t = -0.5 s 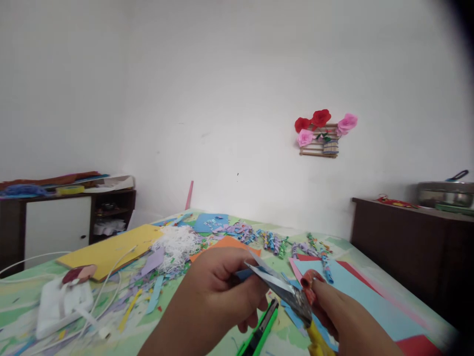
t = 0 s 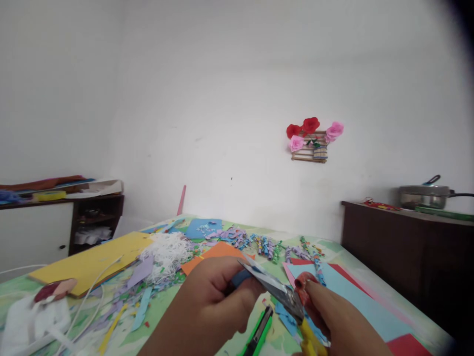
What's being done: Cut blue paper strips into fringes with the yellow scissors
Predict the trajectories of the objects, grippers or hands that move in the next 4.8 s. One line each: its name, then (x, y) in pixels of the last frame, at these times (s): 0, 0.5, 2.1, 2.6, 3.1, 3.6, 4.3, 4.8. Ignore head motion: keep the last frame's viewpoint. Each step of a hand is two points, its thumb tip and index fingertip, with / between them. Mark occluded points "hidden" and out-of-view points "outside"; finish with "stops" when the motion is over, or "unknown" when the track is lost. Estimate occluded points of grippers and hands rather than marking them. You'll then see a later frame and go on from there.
yellow and red handled scissors: hidden (292, 303) hidden hidden (284, 303) (287, 305) (287, 311) (284, 319)
folded blue paper strip: (242, 277) (244, 270) (239, 272) (246, 288) (251, 277) (252, 278) (252, 277) (249, 284)
left hand: (258, 278)/(254, 309) (256, 271)/(247, 313) (257, 275)/(258, 300) (261, 287)/(264, 320) (271, 282)/(269, 307) (267, 276)/(273, 307) (263, 277)/(257, 312) (260, 288)/(265, 323)

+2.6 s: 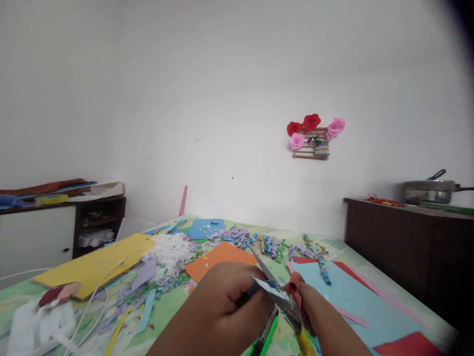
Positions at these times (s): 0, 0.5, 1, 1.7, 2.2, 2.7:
yellow and red handled scissors: hidden (292, 304) (294, 306) (294, 312) (292, 321) (288, 322)
folded blue paper strip: (253, 290) (258, 279) (259, 280) (259, 278) (256, 286) (254, 290)
left hand: (269, 289)/(273, 323) (279, 284)/(278, 310) (275, 277)/(282, 309) (270, 279)/(265, 315) (268, 290)/(275, 327) (267, 288)/(265, 328)

